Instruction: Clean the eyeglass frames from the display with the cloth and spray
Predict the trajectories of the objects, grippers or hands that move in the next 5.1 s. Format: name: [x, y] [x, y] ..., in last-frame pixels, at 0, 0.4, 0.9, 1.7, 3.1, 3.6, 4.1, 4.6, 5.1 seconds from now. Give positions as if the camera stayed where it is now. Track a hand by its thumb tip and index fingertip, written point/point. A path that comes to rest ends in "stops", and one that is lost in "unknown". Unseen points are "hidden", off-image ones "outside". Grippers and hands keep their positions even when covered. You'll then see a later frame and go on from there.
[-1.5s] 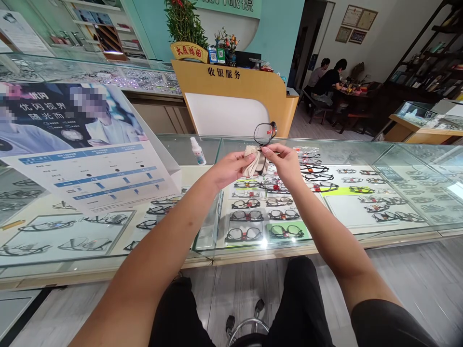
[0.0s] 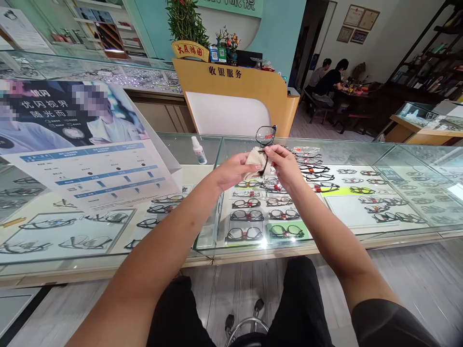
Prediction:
beige cleaning cloth: [255, 160] [255, 158] [257, 158] [252, 157] [250, 155] [240, 143] [244, 142] [245, 145] [245, 146]
black-framed eyeglasses with red tag: [264, 147] [265, 146] [266, 145] [266, 147] [262, 149] [270, 143] [261, 155] [258, 158] [257, 161]
left hand: [265, 168]/[265, 162] [267, 152]/[265, 156] [269, 166]/[267, 159] [261, 149]/[261, 155] [256, 144]/[254, 159] [237, 134]/[246, 135] [243, 136]/[248, 136] [244, 136]/[251, 138] [250, 139]/[256, 143]
right hand: [263, 147]/[267, 154] [263, 147]/[267, 156] [266, 145]/[266, 151] [264, 148]/[267, 155] [264, 152]/[255, 149] [277, 139]/[272, 139] [260, 152]/[263, 159] [255, 157]/[262, 164] [254, 161]/[258, 166]

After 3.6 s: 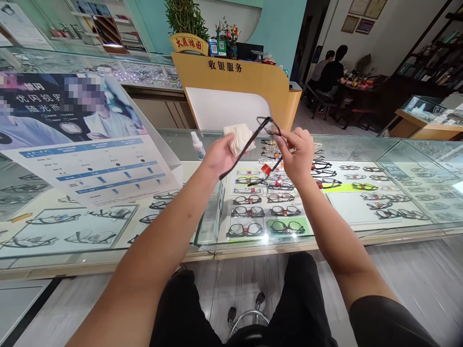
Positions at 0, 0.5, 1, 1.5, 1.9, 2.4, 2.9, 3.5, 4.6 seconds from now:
beige cleaning cloth: [239, 138] [243, 137] [244, 140] [244, 141] [247, 150] [246, 152] [244, 149] [244, 148] [242, 144]
black-framed eyeglasses with red tag: [271, 138] [261, 150] [258, 153] [257, 156] [258, 161] [259, 164] [257, 158] [256, 160] [253, 160]
left hand: [236, 129]/[246, 130] [243, 130]/[248, 131] [244, 130]/[251, 133] [249, 134]/[256, 138] [254, 150]/[252, 149] [258, 164]/[252, 159] [257, 146]/[255, 147] [258, 152]/[253, 150] [253, 139]/[251, 148]
right hand: [277, 133]/[272, 134] [260, 147]/[263, 154] [254, 152]/[263, 159] [254, 156]/[258, 162] [256, 158]/[259, 164] [254, 165]/[258, 169] [255, 155]/[256, 163] [253, 157]/[256, 163] [251, 156]/[254, 166]

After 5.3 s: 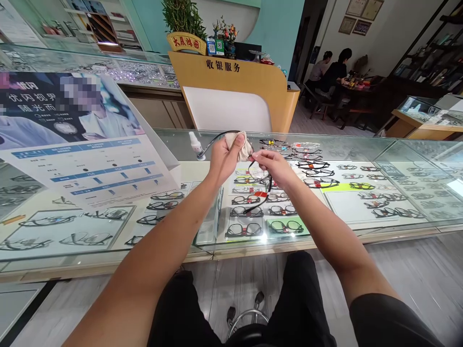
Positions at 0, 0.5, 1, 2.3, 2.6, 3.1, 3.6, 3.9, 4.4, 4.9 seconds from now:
beige cleaning cloth: [239, 145] [230, 149] [230, 175] [230, 175] [230, 175] [230, 175] [230, 175] [230, 175] hidden hidden
black-framed eyeglasses with red tag: [253, 159] [266, 141] [290, 130] [262, 123] [259, 126] [255, 132] [255, 133] [255, 129] stops
left hand: [245, 134]/[243, 149] [238, 141]/[231, 148] [229, 142]/[221, 134] [230, 125]/[231, 138] [227, 124]/[231, 136] [224, 130]/[227, 130] [223, 133]/[223, 128] [234, 141]/[226, 122] [245, 142]/[226, 123] [247, 142]/[226, 123]
right hand: [250, 153]/[251, 162] [268, 139]/[268, 143] [293, 126]/[290, 132] [288, 132]/[290, 111] [287, 132]/[282, 120] [283, 139]/[279, 126] [285, 141]/[281, 123] [284, 141]/[285, 117] [268, 143]/[285, 116] [268, 143]/[282, 121]

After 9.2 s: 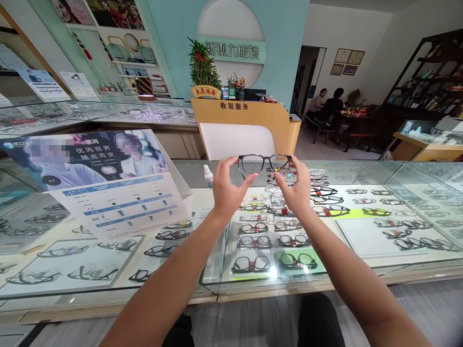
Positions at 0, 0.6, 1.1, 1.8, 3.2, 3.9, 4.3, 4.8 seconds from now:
right hand: [275, 174]/[289, 155] [272, 176]/[288, 155] [273, 176]/[289, 155] [270, 176]/[282, 158] [273, 178]/[289, 155] [288, 164]/[283, 158] [291, 161]/[279, 158] [283, 168]/[276, 164]

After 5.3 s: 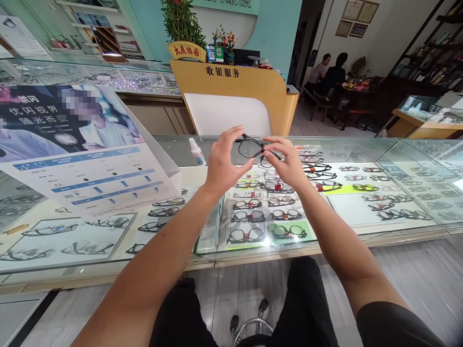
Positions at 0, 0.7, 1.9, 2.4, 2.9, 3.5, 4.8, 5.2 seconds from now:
black-framed eyeglasses with red tag: [261, 149] [257, 153] [251, 145] [276, 168] [278, 175] [275, 175] hidden hidden
clear-framed eyeglasses: hidden hidden hidden hidden [282, 166] [282, 166] [249, 158] [253, 162]
left hand: [253, 159]/[246, 132] [256, 159]/[242, 127] [244, 153]/[245, 152] [275, 167]/[274, 168] [279, 174]/[277, 175] [277, 166]/[275, 165] [251, 162]/[245, 162] [255, 168]/[248, 166]
right hand: [262, 152]/[261, 153] [260, 155]/[257, 158] [309, 122]/[314, 144] [316, 127]/[317, 143] [313, 124]/[314, 142] [310, 122]/[312, 143] [264, 150]/[276, 160] [256, 170]/[268, 161]

